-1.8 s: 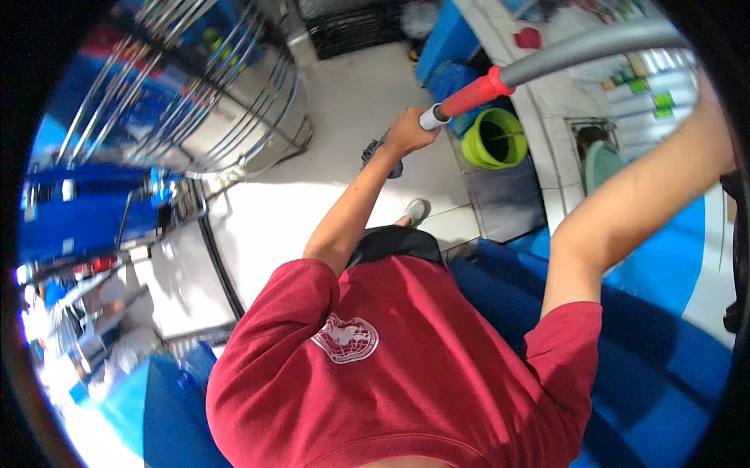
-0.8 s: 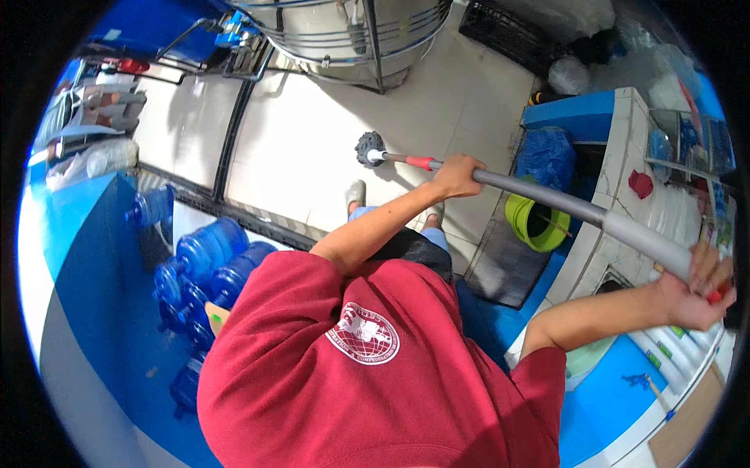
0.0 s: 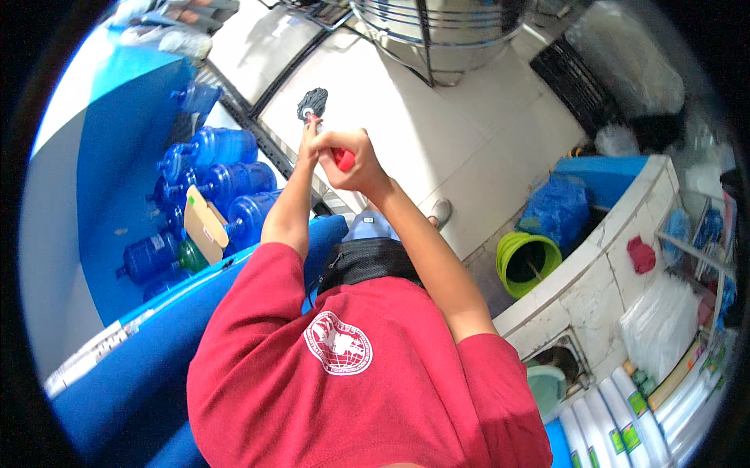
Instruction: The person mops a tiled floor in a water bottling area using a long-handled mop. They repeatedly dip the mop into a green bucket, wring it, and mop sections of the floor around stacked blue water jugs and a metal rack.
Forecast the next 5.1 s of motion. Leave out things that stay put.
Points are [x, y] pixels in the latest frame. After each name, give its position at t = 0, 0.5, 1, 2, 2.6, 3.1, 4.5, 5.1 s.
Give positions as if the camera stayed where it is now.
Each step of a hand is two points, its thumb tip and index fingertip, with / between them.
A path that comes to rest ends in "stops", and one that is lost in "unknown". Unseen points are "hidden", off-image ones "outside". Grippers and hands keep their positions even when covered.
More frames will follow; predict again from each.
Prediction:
long-handled mop with grey and red handle: [316, 131] [339, 180] [282, 127] [327, 107] [383, 99] [311, 83] [261, 107] [482, 107]
left hand: [333, 138]/[321, 121] [373, 184]/[359, 186] [314, 126]/[308, 124] [352, 122]/[347, 117] [408, 123]/[411, 112] [339, 95]/[335, 94] [294, 108]/[289, 108] [520, 155]/[505, 152]
right hand: [329, 154]/[318, 157] [343, 283]/[308, 281] [285, 153]/[272, 157] [357, 126]/[342, 133] [447, 109]/[426, 117] [310, 95]/[303, 102] [258, 139]/[250, 133] [715, 215]/[698, 198]

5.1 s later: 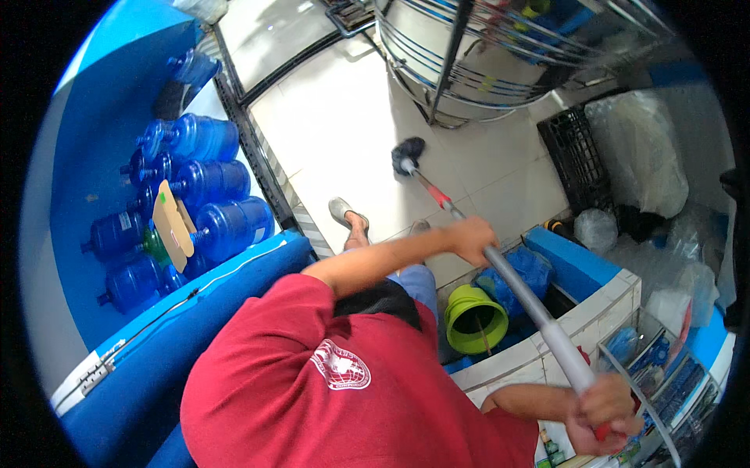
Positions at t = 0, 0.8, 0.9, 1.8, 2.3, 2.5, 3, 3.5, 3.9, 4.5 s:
long-handled mop with grey and red handle: [471, 232] [391, 108] [376, 85] [521, 297] [475, 265] [406, 216] [478, 282] [395, 273] [278, 173] [324, 265]
left hand: [492, 263]/[479, 252] [381, 121]/[380, 116] [366, 94]/[365, 92] [495, 292]/[504, 287] [430, 230]/[435, 219] [387, 202]/[375, 173] [461, 275]/[476, 264] [417, 296]/[425, 289] [315, 161]/[312, 155] [374, 245]/[379, 241]
right hand: [606, 448]/[603, 428] [432, 192]/[433, 190] [401, 137]/[402, 128] outside [551, 424]/[555, 414] [458, 339]/[458, 340] outside/[591, 467] outside [276, 274]/[275, 269] outside

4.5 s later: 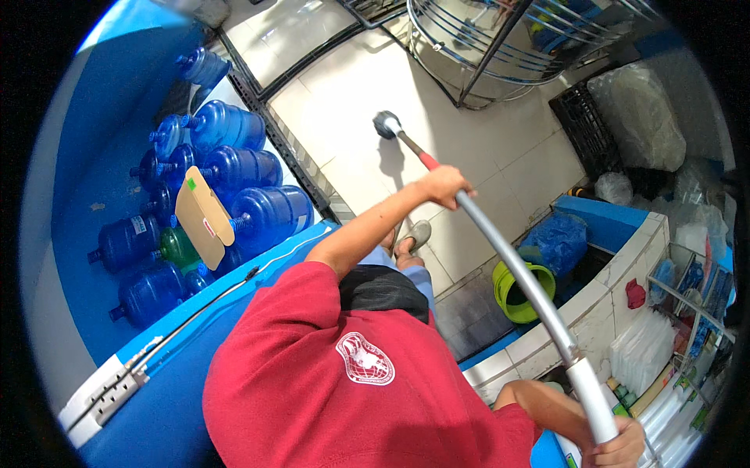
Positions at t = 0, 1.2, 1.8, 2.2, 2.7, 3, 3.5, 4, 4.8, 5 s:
long-handled mop with grey and red handle: [457, 194] [315, 43] outside outside outside outside outside [350, 44] outside outside
left hand: [456, 201]/[461, 197] [344, 70]/[351, 52] [328, 14]/[332, 4] [370, 13]/outside outside unknown
right hand: outside [271, 38]/[254, 32] outside outside outside [368, 22]/[367, 33] [343, 12]/[340, 24] [371, 71]/[368, 80] [329, 22]/[333, 29] [329, 14]/[332, 21]

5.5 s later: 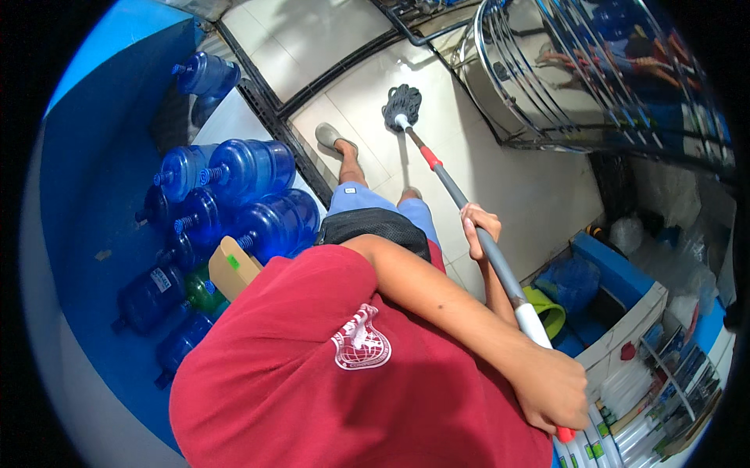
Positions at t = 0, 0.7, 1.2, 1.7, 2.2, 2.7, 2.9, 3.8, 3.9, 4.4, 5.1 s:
long-handled mop with grey and red handle: [466, 208] [389, 275] [400, 240] [508, 312] [523, 337] [433, 278] [384, 228] [452, 140] [475, 132] [574, 182] [546, 183]
left hand: [551, 436]/[558, 418] outside [519, 408]/[511, 392] [573, 426]/[570, 409] [576, 434]/[576, 422] [506, 366]/[490, 373] [440, 343]/[430, 353] [478, 278]/[467, 284] [527, 274]/[514, 276] [644, 363]/[651, 336] [604, 381]/[618, 357]
right hand: [467, 222]/[472, 231] [407, 253]/[415, 263] [398, 204]/[403, 216] [498, 283]/[497, 288] [521, 330]/[517, 333] [405, 253]/[407, 251] [365, 225]/[365, 221] [427, 135]/[435, 137] [444, 125]/[452, 128] [531, 178]/[532, 181] [519, 189]/[518, 197]

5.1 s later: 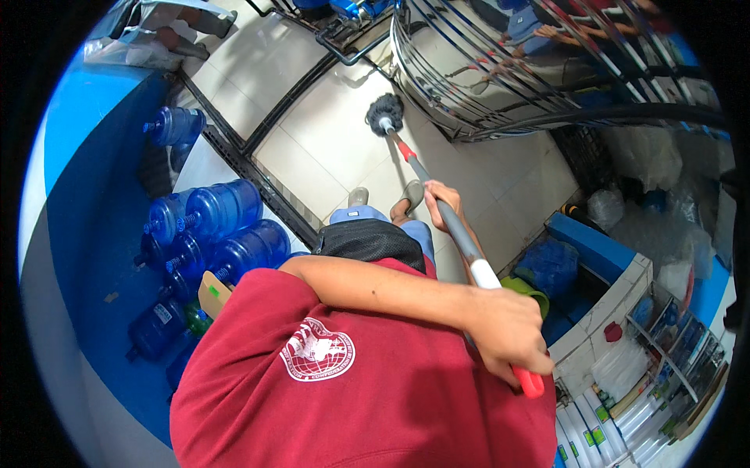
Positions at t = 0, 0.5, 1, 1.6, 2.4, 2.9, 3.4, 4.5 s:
long-handled mop with grey and red handle: [430, 187] [344, 153] [405, 277] [422, 323] [408, 266] [437, 223] [425, 185] [477, 304]
left hand: [508, 386]/[525, 360] [375, 308]/[373, 267] [466, 412]/[477, 394] [438, 353]/[451, 337] [391, 252]/[397, 244] [431, 205]/[437, 198] [421, 182]/[425, 165] [469, 292]/[468, 287]
right hand: [428, 193]/[429, 201] [350, 140]/[353, 144] [408, 252]/[409, 260] [422, 313]/[420, 316] [408, 285]/[410, 295] [480, 337]/[479, 336] [473, 262]/[468, 272] [531, 416]/[523, 412]

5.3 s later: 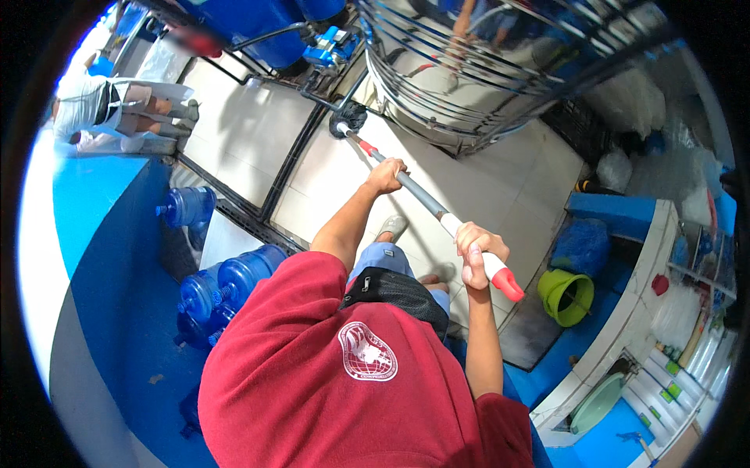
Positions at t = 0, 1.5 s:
long-handled mop with grey and red handle: [401, 177] [193, 187]
left hand: [408, 177]/[401, 177] [241, 182]/[243, 181]
right hand: [472, 247]/[473, 256] [134, 251]/[133, 246]

